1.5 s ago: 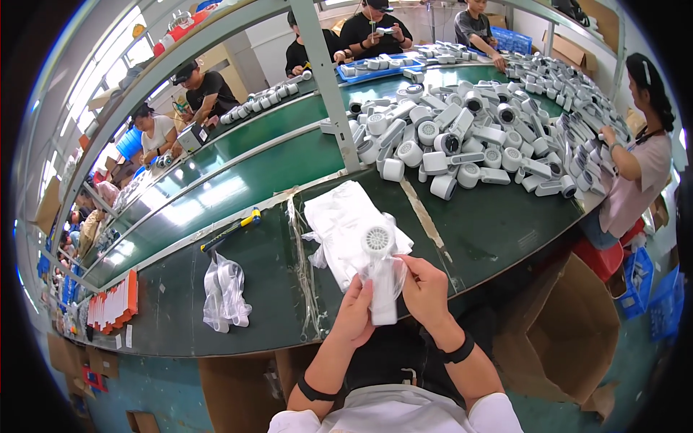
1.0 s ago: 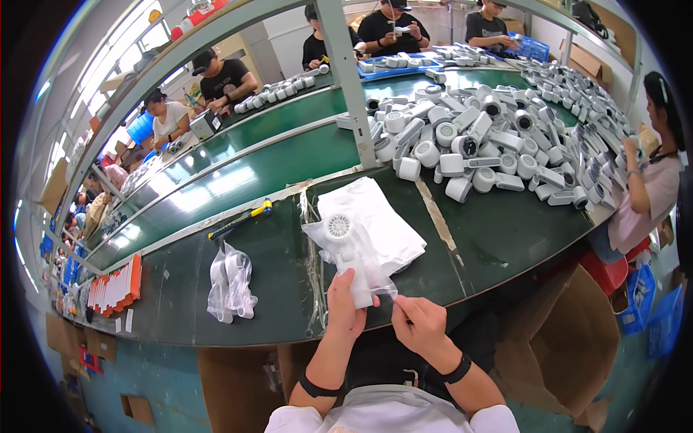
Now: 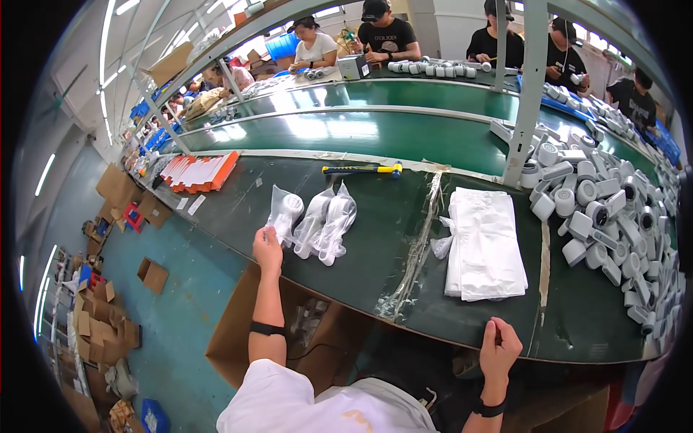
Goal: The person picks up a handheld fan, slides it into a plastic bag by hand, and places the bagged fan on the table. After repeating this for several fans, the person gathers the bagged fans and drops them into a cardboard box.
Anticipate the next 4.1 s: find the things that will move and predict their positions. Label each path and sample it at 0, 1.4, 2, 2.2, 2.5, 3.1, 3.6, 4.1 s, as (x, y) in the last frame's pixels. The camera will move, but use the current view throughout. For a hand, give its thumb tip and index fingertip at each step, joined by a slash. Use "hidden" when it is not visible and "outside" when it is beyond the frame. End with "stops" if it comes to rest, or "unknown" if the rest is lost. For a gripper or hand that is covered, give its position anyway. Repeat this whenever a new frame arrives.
white handheld fan: (610, 263) (610, 263) (610, 263) (610, 263) (610, 263) (610, 263) (599, 265) (583, 301)
left hand: (267, 226)/(269, 228) (269, 260)/(267, 253) (279, 247)/(277, 240) (272, 249)/(271, 244) (271, 249)/(274, 246) (388, 285)/(389, 281) (387, 283)/(388, 282) (397, 284)/(399, 281)
right hand: (492, 322)/(493, 319) (491, 326)/(492, 323) (491, 326)/(492, 323) (489, 326)/(490, 323) (490, 325)/(492, 323) (571, 305)/(585, 294) (596, 290)/(608, 267) (579, 325)/(591, 308)

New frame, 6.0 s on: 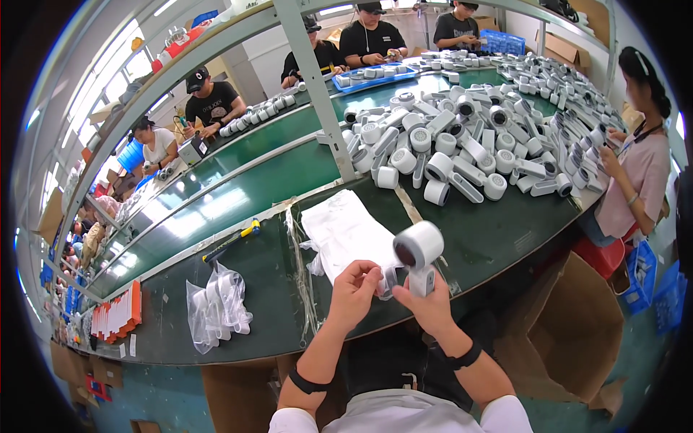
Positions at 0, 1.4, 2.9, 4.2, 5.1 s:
white handheld fan: (419, 258) (424, 310) (413, 264) (401, 263) (358, 262)
clear plastic bag: (374, 271) (398, 266) (413, 264) (388, 249) (361, 262)
left hand: (378, 270)/(381, 269) (394, 264)/(396, 263) (419, 326)/(418, 314) (361, 281)/(365, 276) (358, 285)/(363, 274)
right hand: (395, 294)/(403, 276) (436, 333)/(438, 279) (415, 274)/(425, 255) (410, 266)/(391, 272) (399, 284)/(397, 273)

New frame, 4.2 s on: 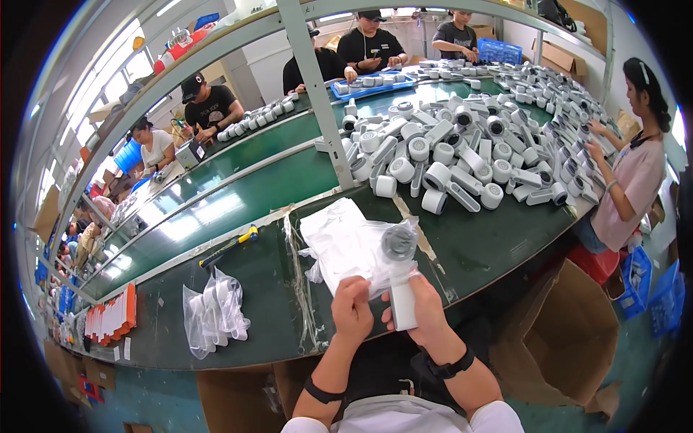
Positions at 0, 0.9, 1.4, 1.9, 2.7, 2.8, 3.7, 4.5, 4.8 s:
white handheld fan: (401, 271) (358, 270) (204, 308) (185, 325) stops
clear plastic bag: (388, 258) (361, 269) (204, 307) (185, 325) stops
white handheld fan: (449, 185) (449, 185) (449, 185) (449, 185) (449, 185) (449, 185) (448, 256) (424, 285) (420, 290)
left hand: (360, 288)/(365, 284) (357, 292)/(361, 282) (215, 332)/(207, 328) (191, 341)/(183, 342) (317, 318)/(314, 311) (316, 313)/(315, 308) (373, 292)/(371, 281) (360, 268)/(359, 263) (364, 271)/(360, 263)
right hand: (409, 274)/(390, 279) (398, 291)/(396, 281) (396, 303)/(396, 298) (394, 305)/(397, 300) (443, 249)/(451, 235) (460, 222)/(472, 204) (438, 293)/(441, 267) (419, 310)/(420, 294) (415, 316)/(417, 301)

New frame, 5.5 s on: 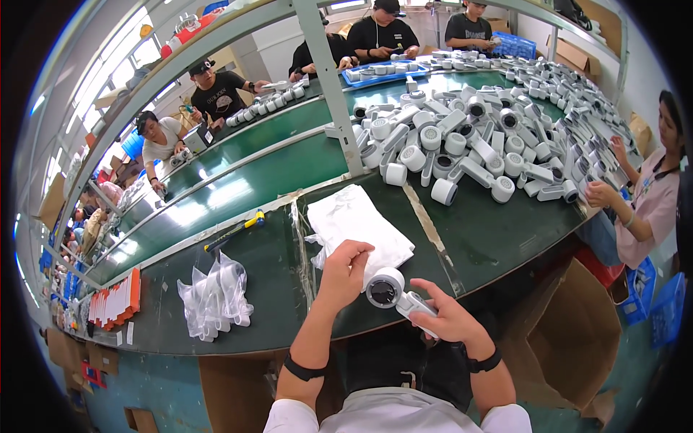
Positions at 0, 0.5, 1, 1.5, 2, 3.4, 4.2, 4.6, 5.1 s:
white handheld fan: (398, 296) (386, 297) (390, 280) (402, 262) (370, 276) (249, 282) (252, 282) hidden hidden
clear plastic bag: (366, 245) (373, 255) (382, 272) (402, 262) (374, 280) (249, 282) (252, 282) hidden hidden
left hand: (364, 253)/(368, 248) (359, 267)/(365, 262) (374, 282)/(380, 278) (405, 323)/(411, 316) (371, 292)/(376, 277) (263, 293)/(248, 294) (258, 295)/(228, 292) (248, 305)/(220, 301) (244, 310)/(220, 301)
right hand: (412, 319)/(413, 284) (407, 314)/(408, 264) (399, 302)/(402, 268) (402, 279)/(410, 262) (385, 294)/(384, 282) (389, 299)/(390, 299) (385, 307)/(386, 306) unknown

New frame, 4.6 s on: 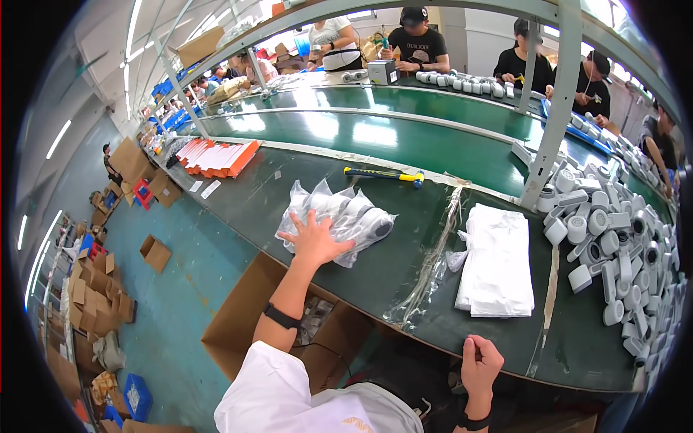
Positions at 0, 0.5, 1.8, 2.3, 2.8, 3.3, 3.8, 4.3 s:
bunch of bagged white fans: (336, 221) (336, 220) (338, 222) (337, 220) (337, 220) (280, 229) (248, 323) (281, 345)
left hand: (352, 246)/(327, 223) (344, 248)/(325, 223) (345, 253)/(326, 227) (342, 250)/(328, 229) (341, 249)/(326, 233) (294, 261)/(273, 245) (267, 341)/(247, 340) (296, 352)/(284, 353)

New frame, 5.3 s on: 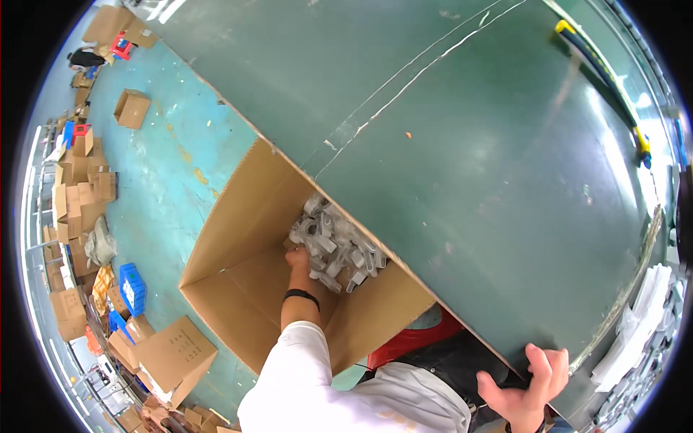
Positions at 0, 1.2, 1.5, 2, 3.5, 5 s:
white handheld fan: hidden (629, 395) (628, 371) (615, 399) (587, 427) (595, 414)
clear plastic bag: hidden (637, 331) (637, 331) (637, 331) (633, 332) (627, 344)
left hand: (316, 236)/(312, 236) (602, 374)/(613, 367) (603, 368)/(613, 360) (610, 367)/(614, 360) (625, 358)/(629, 350) (636, 361)/(635, 351)
right hand: (494, 367)/(539, 344) (616, 388)/(627, 386) (627, 361)/(635, 359) (617, 389)/(627, 388) (567, 426)/(582, 411) (574, 415)/(594, 393)

